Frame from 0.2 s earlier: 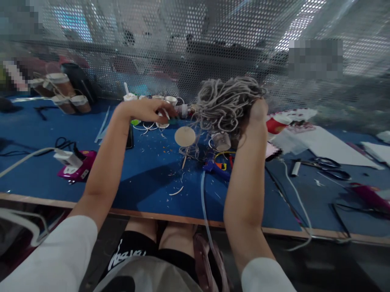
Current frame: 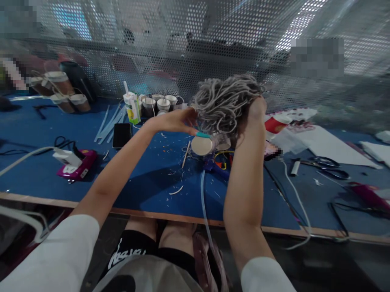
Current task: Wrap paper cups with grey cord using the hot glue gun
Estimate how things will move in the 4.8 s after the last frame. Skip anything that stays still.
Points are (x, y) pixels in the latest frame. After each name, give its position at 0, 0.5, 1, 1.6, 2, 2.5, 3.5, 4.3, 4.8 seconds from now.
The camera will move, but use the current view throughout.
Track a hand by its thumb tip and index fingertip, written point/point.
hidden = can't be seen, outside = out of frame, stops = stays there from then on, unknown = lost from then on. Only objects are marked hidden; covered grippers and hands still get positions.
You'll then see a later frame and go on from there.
bundle of grey cord: (224, 103) (231, 102) (232, 102) (211, 103) (217, 108) (211, 104) (207, 110) (223, 85) (204, 82)
cord-wrapped paper cup: (202, 145) (177, 125) (146, 120) (128, 136) (147, 140) (155, 139) (134, 131) (96, 129) (116, 147)
left hand: (203, 137)/(206, 124) (181, 123)/(193, 99) (155, 112)/(164, 109) (145, 131)/(139, 129) (142, 136)/(158, 128) (190, 141)/(187, 140) (111, 22)/(121, 47) (103, 65)/(97, 75) (149, 140)/(142, 139)
right hand: (251, 87)/(244, 91) (266, 95)/(270, 82) (266, 101)/(269, 86) (242, 102)/(235, 86) (250, 105)/(243, 95) (242, 101)/(237, 90) (226, 113)/(225, 101) (230, 89)/(234, 75) (219, 73)/(213, 72)

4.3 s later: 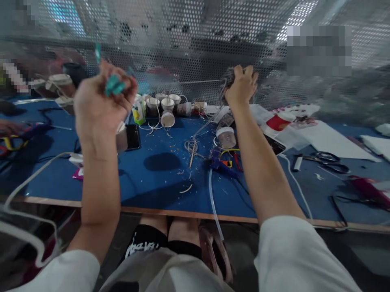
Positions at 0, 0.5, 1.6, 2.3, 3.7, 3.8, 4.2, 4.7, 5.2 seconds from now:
bundle of grey cord: (228, 84) (209, 81) (203, 101) (208, 91) (199, 95) (201, 93) (202, 96) (209, 101) (203, 129)
cord-wrapped paper cup: (121, 140) (135, 152) (146, 154) stops
left hand: (117, 72)/(112, 83) (157, 142)/(150, 141) (194, 90)/(199, 94) (196, 86)/(207, 94) (227, 126)/(223, 140) (212, 126)/(208, 138) (189, 123)/(181, 113) (203, 104)/(199, 116) (182, 78)/(184, 88)
right hand: (235, 89)/(239, 74) (225, 72)/(218, 70) (217, 101)/(217, 89) (214, 95)/(218, 86) (207, 98)/(213, 89) (208, 100)/(214, 89) (210, 89)/(213, 79) (213, 91)/(221, 82) (202, 116)/(207, 115)

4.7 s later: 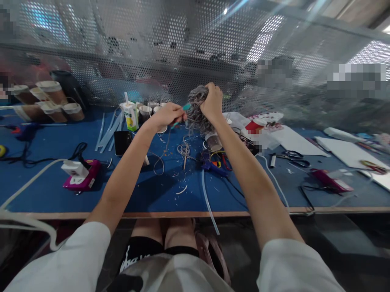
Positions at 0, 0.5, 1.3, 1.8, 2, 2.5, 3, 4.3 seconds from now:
bundle of grey cord: (197, 109) (194, 134) (200, 128) (198, 124) (198, 123) (194, 127) (192, 125) (190, 123)
left hand: (193, 112)/(190, 123) (174, 90)/(177, 99) (166, 86)/(171, 96) unknown
right hand: (201, 101)/(207, 93) (193, 123)/(197, 121) (201, 112)/(208, 120) (211, 111)/(214, 116) (208, 111)/(211, 114) (201, 110)/(205, 116) (200, 108)/(198, 112) (193, 122)/(197, 111)

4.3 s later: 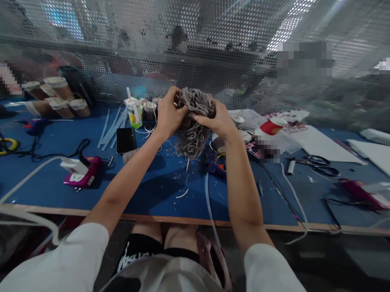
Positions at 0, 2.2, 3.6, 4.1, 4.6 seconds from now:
bundle of grey cord: (194, 122) (201, 136) hidden hidden (212, 117)
left hand: (193, 108)/(190, 102) (200, 126)/(216, 107) (207, 132)/(202, 137) (192, 82)/(195, 101) (187, 70)/(180, 94)

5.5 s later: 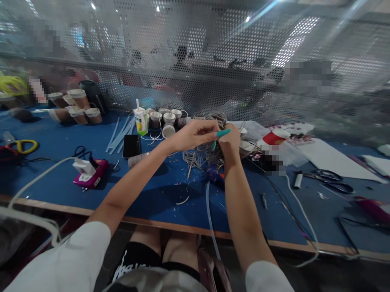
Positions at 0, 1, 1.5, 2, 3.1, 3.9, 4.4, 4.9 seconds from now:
bundle of grey cord: (212, 134) (201, 134) (187, 133) (189, 133) (192, 137) (177, 137) (183, 141) (188, 130)
left hand: (229, 137)/(219, 143) (202, 132)/(200, 114) (192, 120)/(186, 108) unknown
right hand: (227, 135)/(226, 134) (216, 130)/(216, 129) (200, 131)/(204, 126) (205, 129)/(208, 116) (207, 120)/(207, 125) (190, 123)/(189, 120) (208, 128)/(204, 129) (223, 125)/(223, 126)

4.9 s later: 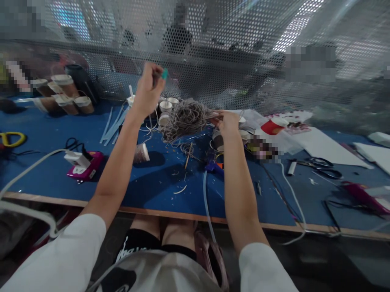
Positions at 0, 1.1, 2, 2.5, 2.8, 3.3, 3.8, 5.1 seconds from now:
bundle of grey cord: (186, 119) (191, 119) (190, 129) (194, 132) stops
cord-wrapped paper cup: (141, 153) (141, 153) (141, 153) (136, 152) (141, 155) (152, 148) (162, 144) (166, 144)
blue hot glue gun: (213, 167) (213, 167) (213, 167) (213, 167) (213, 167) (213, 167) (213, 167) (201, 153)
left hand: (176, 78)/(170, 80) (201, 116)/(194, 121) (157, 120)/(158, 105) (145, 160)/(150, 140) (147, 164)/(152, 142) (153, 156)/(164, 139) (171, 155)/(170, 133) (173, 158)/(170, 135)
right hand: (222, 113)/(222, 114) (217, 113)/(216, 110) (205, 121)/(207, 119) (183, 134)/(178, 120) (168, 161)/(163, 140) (172, 150)/(167, 150) (197, 166)/(200, 148) (194, 161)/(197, 167)

